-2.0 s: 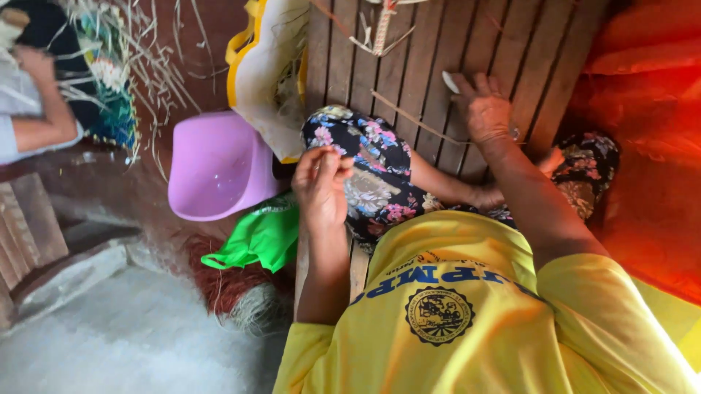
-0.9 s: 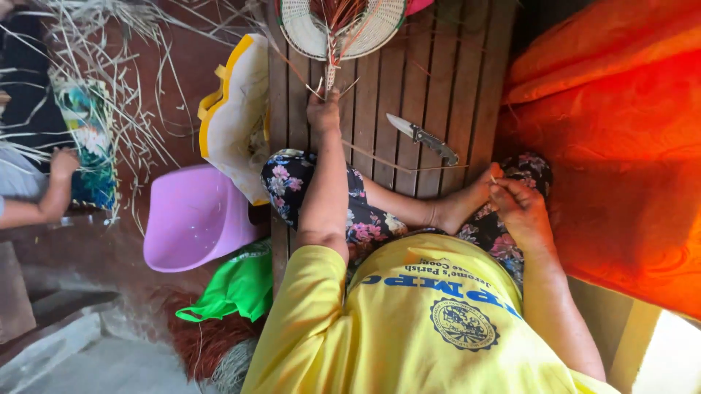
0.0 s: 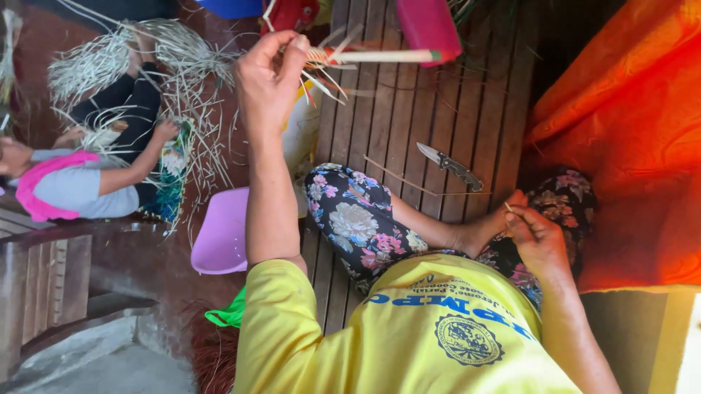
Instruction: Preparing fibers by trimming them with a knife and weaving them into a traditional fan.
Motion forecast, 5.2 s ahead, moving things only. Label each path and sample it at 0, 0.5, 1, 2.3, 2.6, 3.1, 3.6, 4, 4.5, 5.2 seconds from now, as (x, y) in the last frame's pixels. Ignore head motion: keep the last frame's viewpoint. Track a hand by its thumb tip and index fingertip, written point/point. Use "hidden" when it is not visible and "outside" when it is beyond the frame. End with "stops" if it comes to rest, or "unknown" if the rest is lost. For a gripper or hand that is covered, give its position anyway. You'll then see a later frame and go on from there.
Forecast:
woven fan: (367, 56) (452, 181) (492, 164) (503, 154) (516, 155) (520, 155) (516, 159) (521, 156) (508, 159) (501, 152)
small thin weaving pick: (508, 208) (540, 190) (478, 165) (462, 167) (467, 163) (469, 160) (443, 167) (446, 162) hidden hidden
left hand: (301, 42)/(302, 44) (401, 160)/(413, 142) (445, 176)/(459, 148) (433, 148)/(435, 131) (433, 152)/(433, 131) (437, 163)/(433, 145) (426, 151)/(430, 154) (425, 157)/(425, 155) (409, 149)/(412, 153) (409, 145)/(413, 137)
right hand: (509, 218)/(506, 209) (540, 197)/(533, 193) (454, 184)/(452, 183) (444, 162)/(443, 157) (451, 163)/(448, 161) (452, 163)/(442, 155) (447, 172)/(444, 166) (456, 166)/(447, 158) (440, 163)/(431, 152) (437, 165)/(427, 155)

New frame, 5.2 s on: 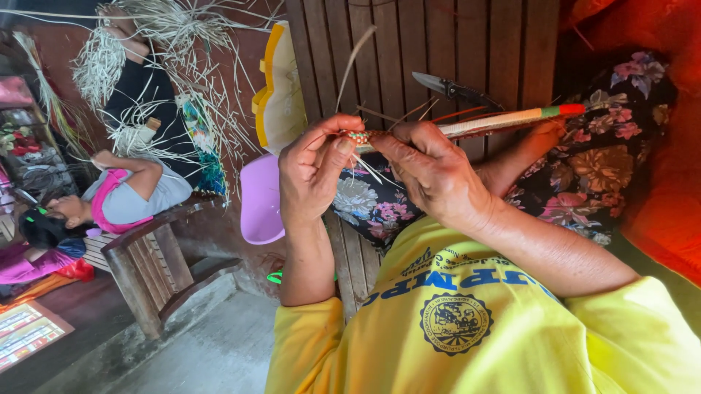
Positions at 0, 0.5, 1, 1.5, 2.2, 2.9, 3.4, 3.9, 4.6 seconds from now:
woven fan: (466, 128) (469, 129) (466, 130) (462, 133) (457, 133) (457, 134) (457, 135) (458, 139) (457, 142)
left hand: (348, 139)/(354, 122) (351, 133)/(359, 127) (352, 140)/(362, 126) (345, 141)/(361, 131) (343, 142)/(360, 132) (349, 149)/(362, 139) (332, 153)/(355, 135) (350, 154)/(362, 149) (356, 174)/(342, 176)
right hand: (388, 156)/(373, 147) (388, 154)/(375, 146) (388, 150)/(373, 143) (380, 157)/(367, 149) (382, 153)/(362, 148) (381, 156)/(366, 151) (362, 160)/(355, 141) (373, 161)/(371, 152) (370, 166)/(366, 157)

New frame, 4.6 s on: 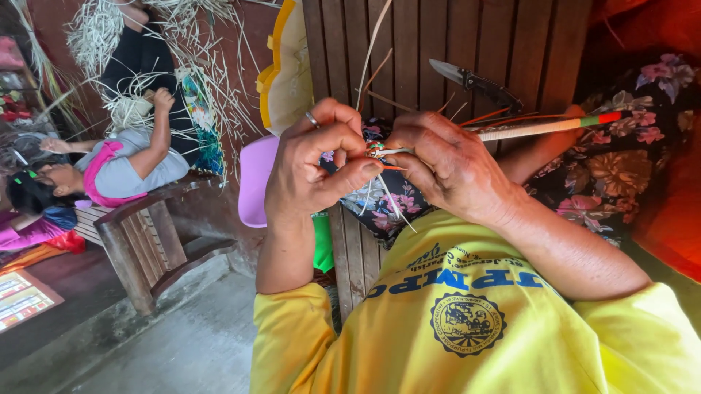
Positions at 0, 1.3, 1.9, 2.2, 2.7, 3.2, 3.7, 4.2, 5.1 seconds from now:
woven fan: (491, 135) (492, 133) (507, 130) (508, 129) (530, 118) (472, 121) (513, 115) stops
small thin weaving pick: (394, 169) hidden (417, 158) (402, 147) (409, 119) (412, 129) (416, 140) hidden hidden
left hand: (378, 163)/(361, 163) (355, 141)/(352, 151) (372, 142)/(363, 150) (390, 157)/(373, 134) (381, 143)/(374, 126) (360, 129)/(372, 114) (382, 131)/(385, 116) (370, 118)/(369, 112) (368, 108)/(375, 101)
right hand: (394, 154)/(389, 144) (391, 153)/(387, 149) (388, 153)/(389, 146) (393, 142)/(390, 146) (421, 115)/(431, 123) (441, 105)/(433, 91) (407, 144)/(396, 141) (429, 117)/(417, 109) (409, 126)/(394, 119)

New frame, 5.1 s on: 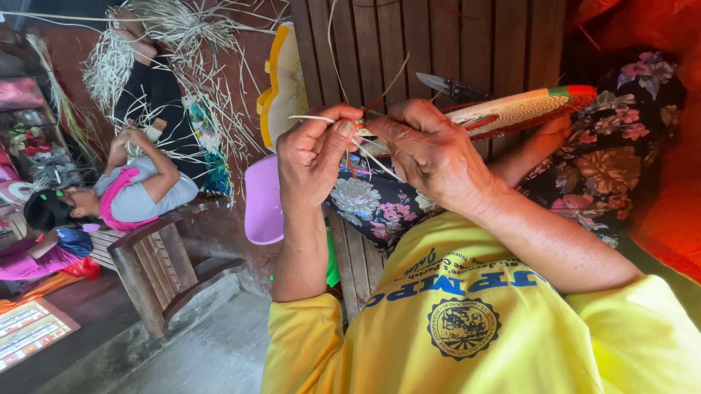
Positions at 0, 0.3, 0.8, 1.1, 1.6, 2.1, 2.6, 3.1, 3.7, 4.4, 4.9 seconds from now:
left hand: (348, 122)/(355, 115) (349, 122)/(357, 115) (349, 129)/(358, 123) (347, 129)/(358, 121) (351, 150)/(358, 145) (349, 142)/(333, 144) (352, 132)/(337, 142) (351, 132)/(336, 143) (346, 141)/(340, 136) (357, 135)/(364, 119) (375, 132)/(402, 118)
right hand: (385, 135)/(371, 129) (378, 133)/(364, 127) (370, 139)/(363, 135) (366, 143)/(366, 129) (369, 144)/(370, 135) (367, 142)/(366, 135) (367, 140)/(367, 137) (368, 143)/(367, 139) (372, 140)/(372, 137) (404, 127)/(405, 115) (399, 160)/(403, 143)

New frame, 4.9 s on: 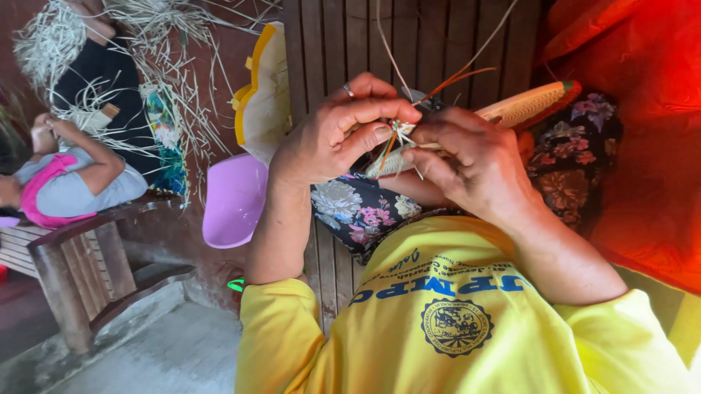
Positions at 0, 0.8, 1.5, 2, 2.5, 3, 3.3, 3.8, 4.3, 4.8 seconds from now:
woven fan: (487, 120) (487, 117) (495, 111) (499, 112) (496, 113) (498, 113) (492, 113) (487, 113) stops
left hand: (390, 125)/(415, 115) (404, 142)/(417, 124) (395, 125)/(406, 116) (396, 131)/(404, 120) (389, 128)/(398, 118) (373, 127)/(390, 110) (392, 146)/(399, 143) (394, 144)/(380, 142) (386, 134)/(372, 141) (383, 132)/(370, 140)
right hand: (408, 155)/(411, 139) (418, 160)/(413, 151) (421, 137)/(415, 137) (423, 138)/(413, 131) (417, 136)/(409, 133) (408, 138)/(413, 126) (403, 145)/(408, 135) (399, 148)/(402, 136) (394, 146)/(400, 138) (392, 144)/(400, 140)

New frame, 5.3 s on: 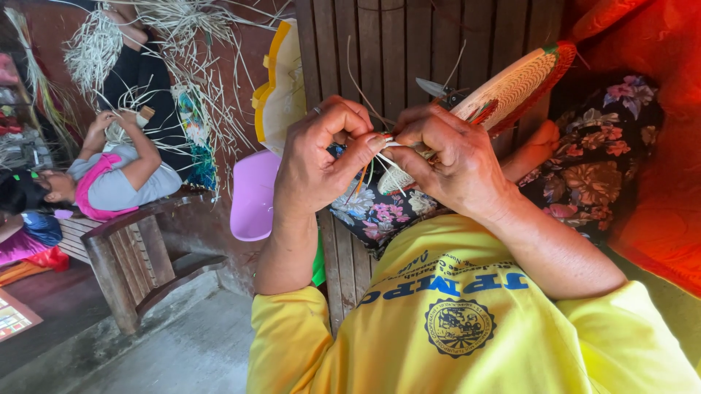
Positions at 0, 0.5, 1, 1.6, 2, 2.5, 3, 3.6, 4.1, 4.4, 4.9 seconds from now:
small thin weaving pick: hidden hidden hidden hidden (406, 143) (431, 124) (428, 154) hidden hidden hidden hidden
left hand: (380, 133)/(367, 143) (375, 135)/(362, 143) (378, 136)/(366, 145) (379, 150)/(369, 128) (379, 140)/(374, 136) (388, 146)/(381, 105) (381, 140)/(383, 132) (374, 125)/(383, 113) stops
right hand: (387, 145)/(400, 143) (384, 146)/(397, 145) (385, 147)/(397, 145) (386, 142)/(392, 136) (394, 138)/(392, 136) (422, 120)/(422, 122) (411, 162)/(415, 163) (412, 136)/(405, 126) (418, 133)/(399, 122) (413, 136)/(398, 125) (399, 133)/(392, 129)

